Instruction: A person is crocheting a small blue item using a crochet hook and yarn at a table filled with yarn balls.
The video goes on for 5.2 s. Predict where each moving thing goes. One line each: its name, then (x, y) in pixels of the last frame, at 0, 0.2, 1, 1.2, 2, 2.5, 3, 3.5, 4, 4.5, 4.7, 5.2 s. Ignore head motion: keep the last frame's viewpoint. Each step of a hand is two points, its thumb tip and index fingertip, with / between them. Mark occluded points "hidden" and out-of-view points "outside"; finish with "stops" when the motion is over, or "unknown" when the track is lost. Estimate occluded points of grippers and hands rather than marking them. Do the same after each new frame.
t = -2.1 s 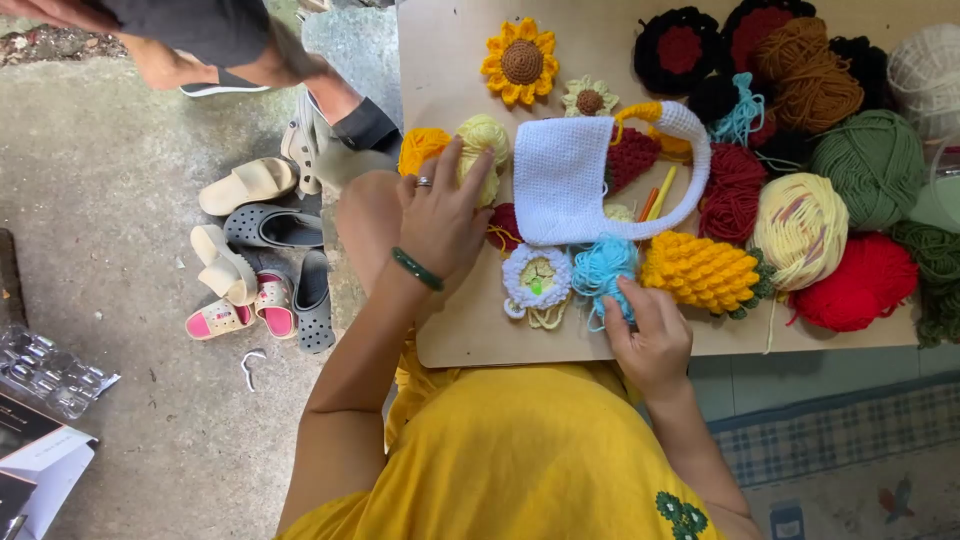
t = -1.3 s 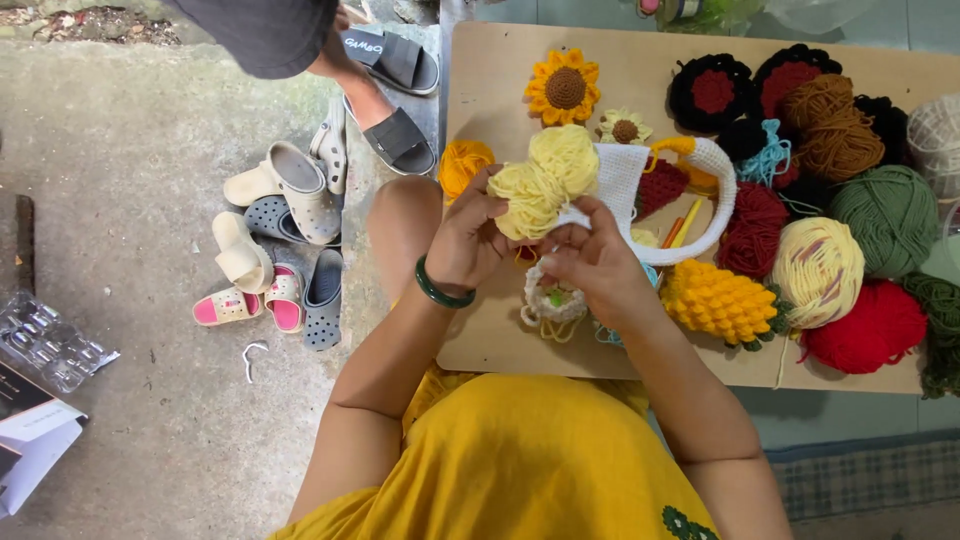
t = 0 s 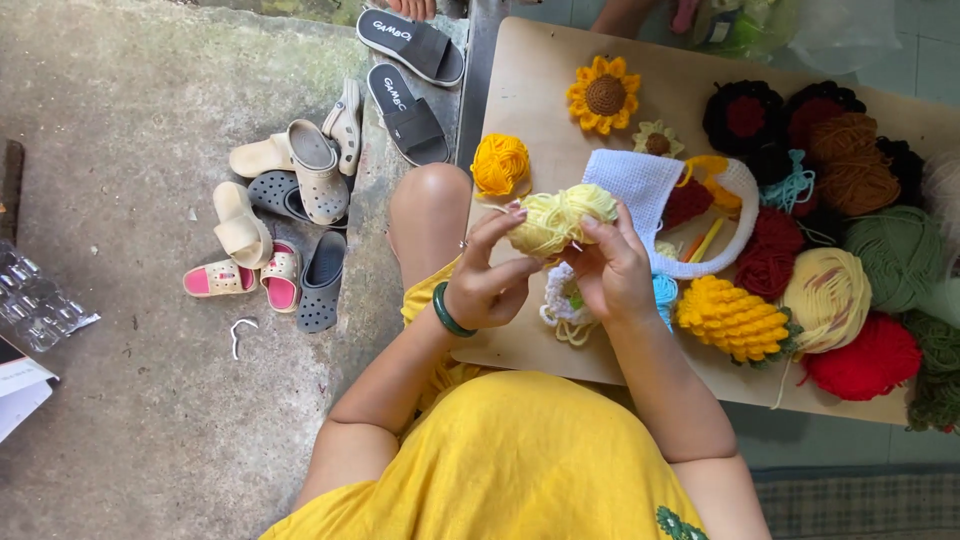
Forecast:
small pale yellow yarn skein: (561, 218) (576, 219) (561, 241) (562, 236) (602, 271) (605, 265) (517, 200) (535, 209) (534, 222) (552, 226) (573, 231) (572, 216)
left hand: (526, 262)/(542, 263) (553, 259)/(508, 213) (540, 240)/(512, 188) (546, 247)/(517, 192) (572, 282)/(562, 257) (601, 300)/(584, 261) (491, 199)/(522, 190) (519, 201)/(541, 193) (508, 209)/(523, 193) (536, 214)/(532, 199) (551, 220)/(559, 208) (549, 220)/(541, 218)
right hand: (590, 221)/(594, 194) (601, 227)/(610, 200) (610, 221)/(604, 221) (604, 228)/(602, 222) (624, 219)/(605, 213) (625, 225)/(613, 206) (627, 242)/(656, 208) (596, 251)/(602, 228) (573, 254)/(586, 216) (563, 265)/(582, 265) (566, 258)/(590, 254) (619, 259)/(633, 256)

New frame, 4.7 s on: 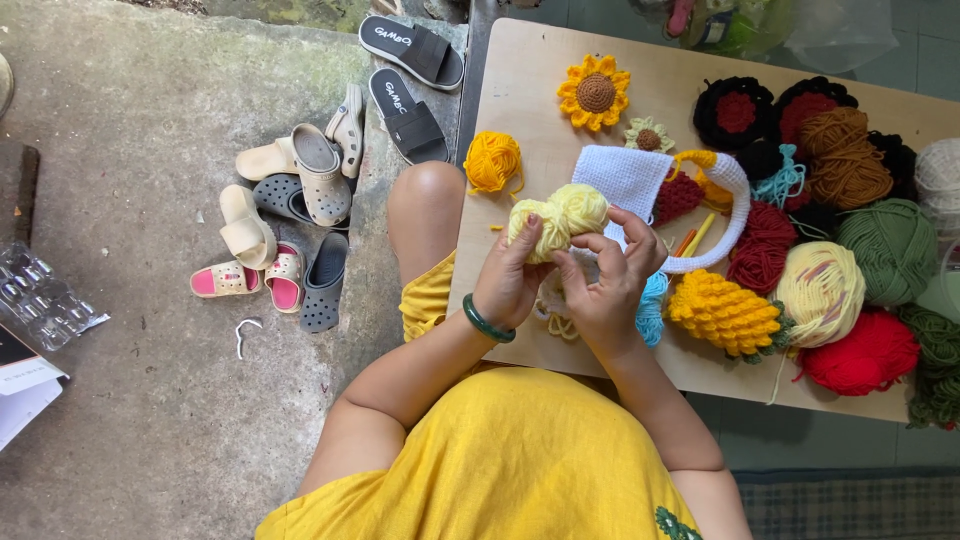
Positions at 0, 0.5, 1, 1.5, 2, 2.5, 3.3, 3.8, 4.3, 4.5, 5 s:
small pale yellow yarn skein: (557, 220) (553, 206) (567, 221) (552, 210) (565, 214) (579, 255) (500, 220) (548, 142) stops
left hand: (538, 213)/(548, 202) (536, 212)/(529, 212) (534, 221)/(531, 227) (522, 214)/(514, 221) (534, 207)/(532, 222) (539, 232)/(546, 227) (471, 199)/(475, 191) (541, 175)/(527, 161) (696, 322)/(699, 333) (609, 244)/(630, 242) (638, 328)/(642, 320)
right hand: (553, 250)/(576, 245) (605, 250)/(618, 247) (644, 244)/(643, 249) (567, 289)/(564, 283) (582, 272)/(590, 244) (727, 253)/(704, 228) outside outside (760, 338)/(764, 276) (696, 343)/(696, 319) (679, 332)/(671, 311)

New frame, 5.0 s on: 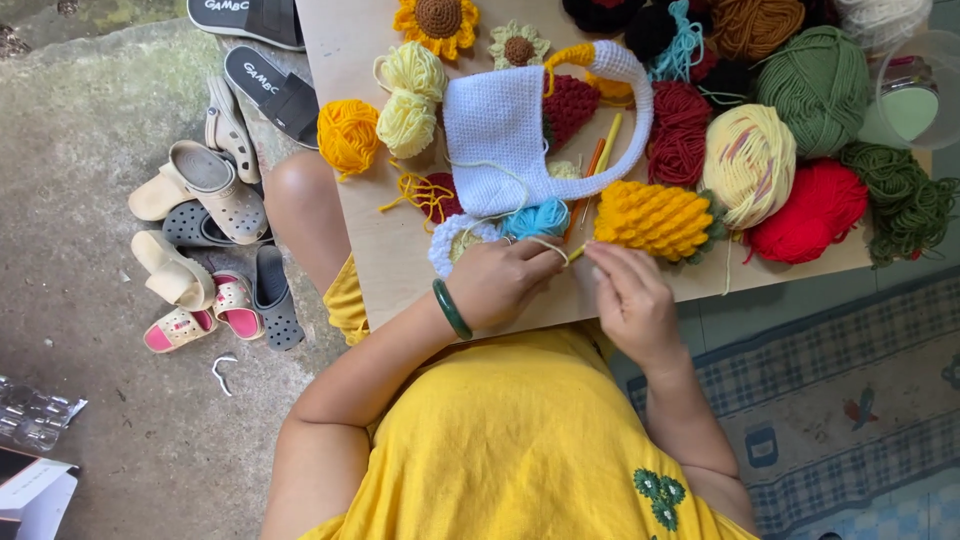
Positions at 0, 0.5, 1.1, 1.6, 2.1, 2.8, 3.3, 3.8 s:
yellow-handled crochet hook: (607, 144) (607, 144) (607, 144) (586, 187) (559, 240) (562, 242) (551, 265) (545, 244)
crocheted yellow pineapple: (657, 220) (670, 189) (666, 187) (654, 160) (645, 218) stops
orange crochet hook: (588, 172) (588, 172) (588, 172) (571, 204) (474, 268) stops
left hand: (554, 278)/(557, 267) (548, 272)/(553, 260) (551, 270)/(557, 254) (530, 230)/(542, 225) (484, 217)/(497, 190) (485, 259)/(488, 232) (493, 238)/(484, 233) (521, 272)/(505, 260)
right hand: (599, 268)/(583, 249) (628, 225)/(603, 208) (599, 223)/(595, 226) (600, 212)/(608, 217) (525, 244)/(525, 220) (523, 239)/(529, 237) (507, 269)/(506, 266) (505, 248)/(503, 254)

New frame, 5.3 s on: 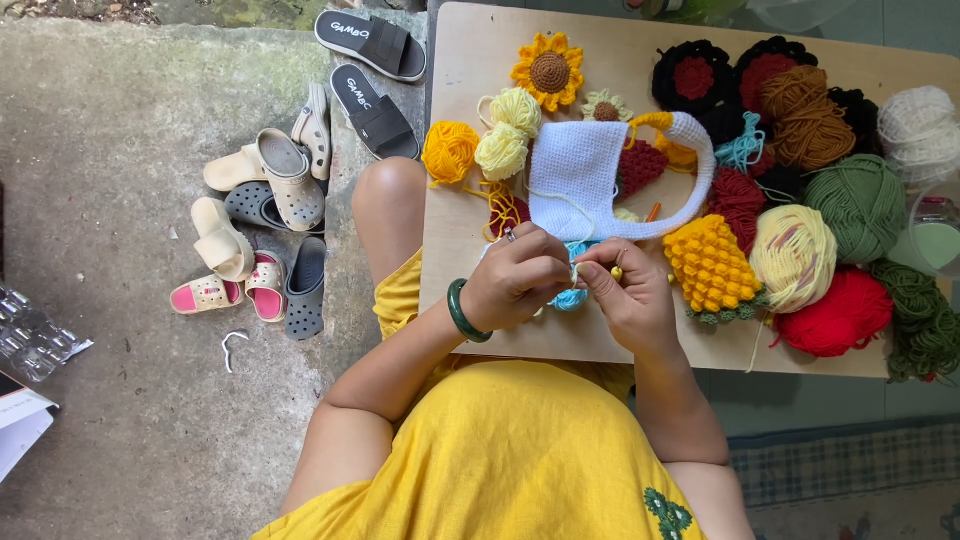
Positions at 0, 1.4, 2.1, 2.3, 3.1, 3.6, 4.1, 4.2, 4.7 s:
yellow-handled crochet hook: (617, 273) (616, 299) (604, 304) (618, 312) (615, 267) (622, 287) (640, 309) (640, 309) (633, 319)
left hand: (573, 276)/(571, 281) (595, 293)/(600, 283) (581, 258)/(572, 261) (579, 265)/(581, 270) (580, 303)/(575, 316) (581, 298)/(569, 309) (569, 291)/(557, 295) (574, 292)/(572, 291) (587, 301)/(566, 310)
right hand: (586, 263)/(574, 262) (609, 285)/(603, 284) (567, 295)/(565, 287) (588, 294)/(583, 285) (571, 255)/(571, 255) (625, 296)/(623, 283) (634, 314)/(625, 294) (634, 311)/(625, 294) (630, 320)/(625, 308)

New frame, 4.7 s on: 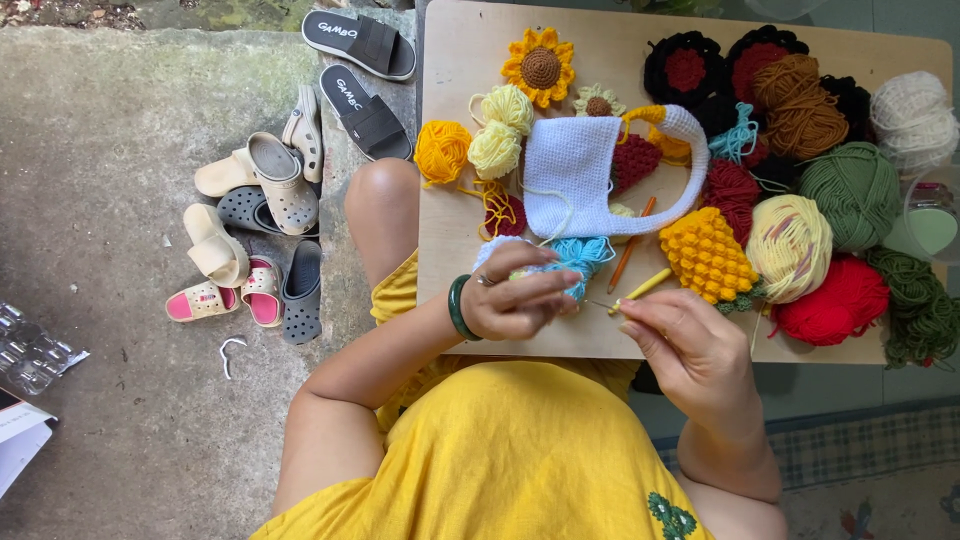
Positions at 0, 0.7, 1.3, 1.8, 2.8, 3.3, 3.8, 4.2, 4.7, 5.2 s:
yellow-handled crochet hook: (627, 316) (620, 301) (611, 318) (612, 328) (612, 313) (603, 323) (615, 276) (603, 274) (604, 289) (607, 277)
left hand: (581, 300)/(559, 309) (527, 229)/(510, 229) (555, 310)/(534, 329) (567, 322)/(550, 345) (574, 325)/(574, 310) (583, 307)/(580, 306) (547, 269)/(557, 268) (586, 272)/(589, 237) (581, 254)/(604, 238) (585, 271)/(596, 234)
right hand: (624, 318)/(618, 306) (615, 301)/(610, 285) (599, 319)/(590, 309) (591, 330)/(585, 316) (612, 317)/(600, 309) (609, 321)/(586, 287) (620, 289)/(603, 260) (595, 279)/(586, 251) (605, 274)/(594, 241) (603, 277)/(607, 261)

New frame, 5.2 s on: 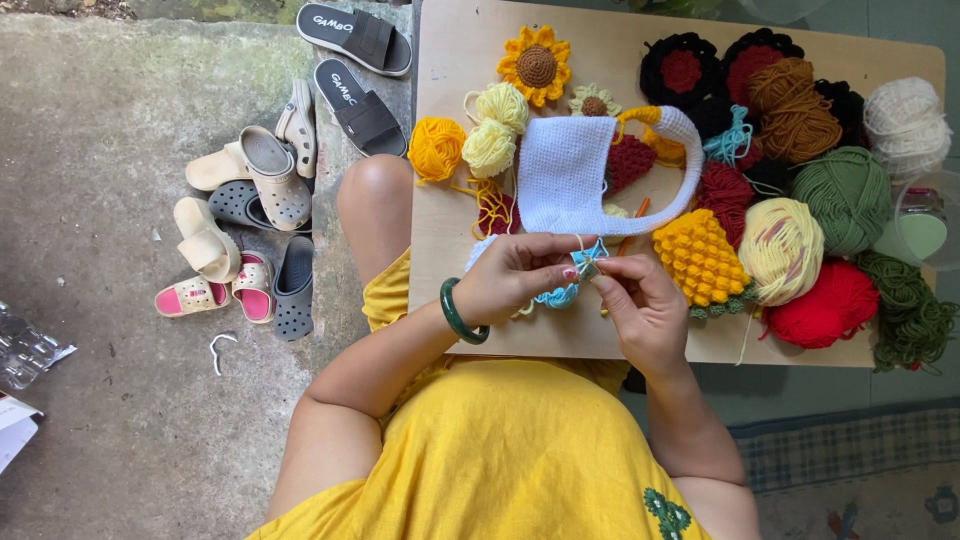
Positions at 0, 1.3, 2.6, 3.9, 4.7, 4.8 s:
left hand: (581, 273)/(593, 236) (577, 283)/(589, 265) (559, 252)/(579, 246) (586, 266)/(595, 252) (576, 257)/(585, 238) (575, 258)/(585, 239)

